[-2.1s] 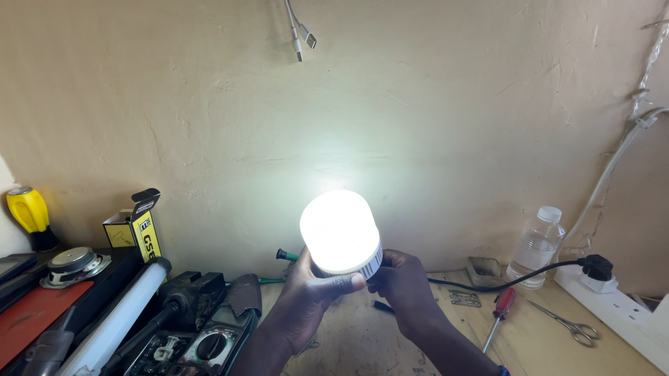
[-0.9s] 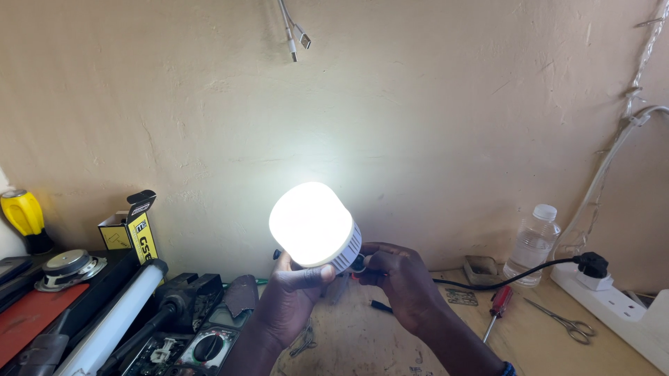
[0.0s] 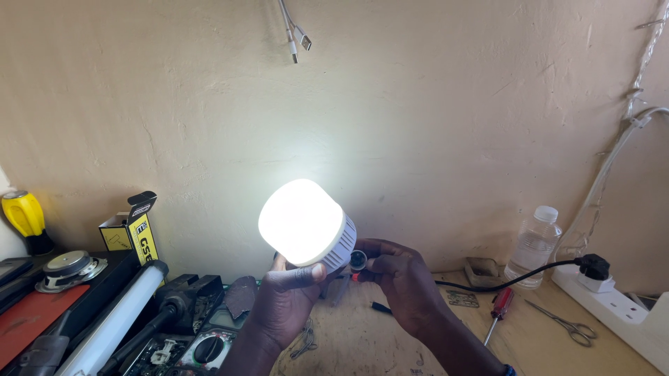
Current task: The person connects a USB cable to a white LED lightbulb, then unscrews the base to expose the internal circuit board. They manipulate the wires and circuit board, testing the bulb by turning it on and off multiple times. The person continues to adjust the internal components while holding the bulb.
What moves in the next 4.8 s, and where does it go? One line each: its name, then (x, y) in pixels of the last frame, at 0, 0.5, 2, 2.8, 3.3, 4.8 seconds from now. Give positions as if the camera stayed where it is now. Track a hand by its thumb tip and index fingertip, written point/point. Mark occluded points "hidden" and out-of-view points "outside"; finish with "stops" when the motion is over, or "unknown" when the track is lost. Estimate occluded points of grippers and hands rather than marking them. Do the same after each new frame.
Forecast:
white LED light bulb: (306, 226) (294, 223) (308, 227) (328, 237) (321, 233) (297, 221)
small white bulb base cap: (359, 260) (353, 254) (361, 257) hidden hidden (366, 285)
left hand: (323, 272)/(316, 228) (312, 259)/(318, 223) (323, 277)/(324, 219) (340, 288)/(341, 231) (338, 286)/(337, 231) (315, 268)/(318, 220)
right hand: (366, 264)/(345, 246) (349, 271)/(348, 242) (359, 259)/(351, 249) (363, 267)/(359, 258) (354, 260)/(353, 259) (347, 269)/(347, 277)

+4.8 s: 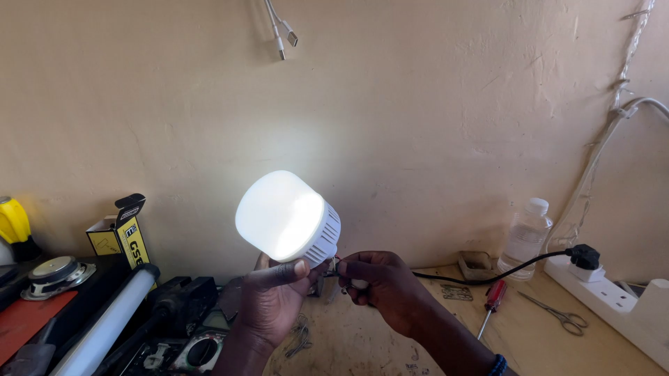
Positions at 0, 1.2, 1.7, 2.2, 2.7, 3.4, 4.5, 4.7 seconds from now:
white LED light bulb: (287, 219) (286, 219) (285, 219) (281, 218) (282, 216) (287, 210) (308, 216) (312, 216)
small white bulb base cap: (360, 282) (360, 269) (363, 264) (363, 260) (361, 259) hidden (329, 277) (331, 277)
left hand: (306, 267)/(310, 218) (304, 264)/(305, 219) (304, 265)/(306, 219) (299, 264)/(301, 220) (298, 257)/(303, 221) (283, 236)/(305, 224) (326, 262)/(311, 219) (328, 264)/(314, 219)
right hand: (339, 266)/(340, 274) (337, 284)/(331, 265) (337, 277)/(332, 259) (346, 260)/(336, 249) (345, 258)/(341, 256) (335, 269)/(336, 272) (321, 291)/(326, 270) (330, 273)/(318, 268)

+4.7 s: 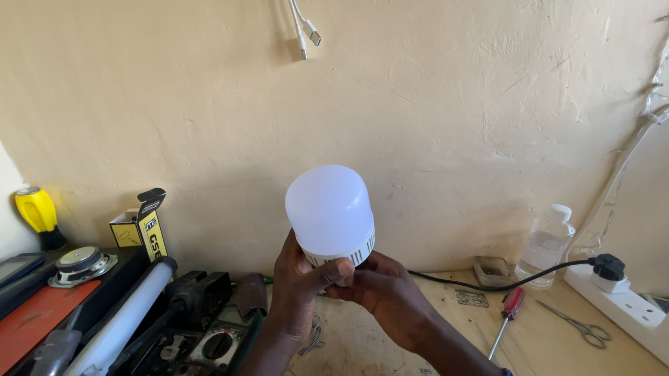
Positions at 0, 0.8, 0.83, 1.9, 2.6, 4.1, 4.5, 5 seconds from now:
white LED light bulb: (330, 216) (328, 217) (327, 218) (329, 222) (333, 225) (323, 221) (319, 238) (312, 238)
left hand: (346, 264)/(331, 219) (337, 257)/(336, 223) (336, 257)/(337, 224) (331, 247)/(338, 233) (336, 248)/(341, 234) (321, 240)/(331, 230) (353, 280)/(341, 259) (346, 281)/(346, 262)
right hand: (346, 274)/(334, 269) (352, 280)/(356, 273) (353, 280)/(356, 272) (360, 284)/(363, 274) (357, 282)/(367, 278) (353, 276)/(353, 271) (346, 279)/(349, 279) (344, 289)/(347, 285)

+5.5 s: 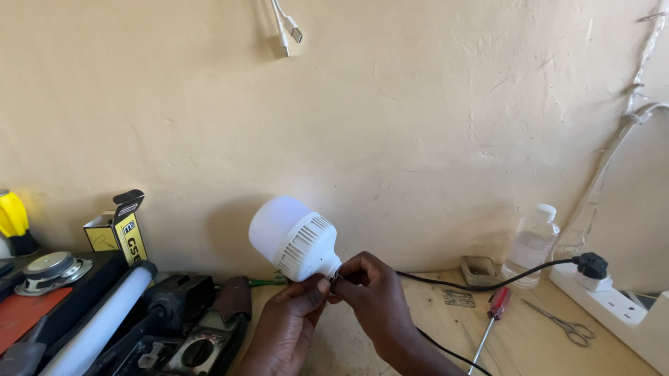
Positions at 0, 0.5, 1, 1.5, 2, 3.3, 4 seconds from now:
white LED light bulb: (295, 239) (291, 235) (293, 238) (293, 239) (294, 251) (291, 253) (322, 264)
small white bulb base cap: (338, 284) (333, 287) hidden hidden hidden (320, 311) (329, 328)
left hand: (325, 285)/(329, 272) (327, 284)/(332, 266) (329, 283)/(340, 274) (329, 275)/(341, 268) (328, 292)/(332, 284) (316, 305)/(320, 295) (325, 322)/(334, 327)
right hand: (334, 286)/(338, 282) (335, 283)/(336, 284) (327, 288)/(340, 292) (333, 283)/(343, 290) (321, 295)/(343, 301) (331, 295)/(332, 285) (319, 288)/(334, 265)

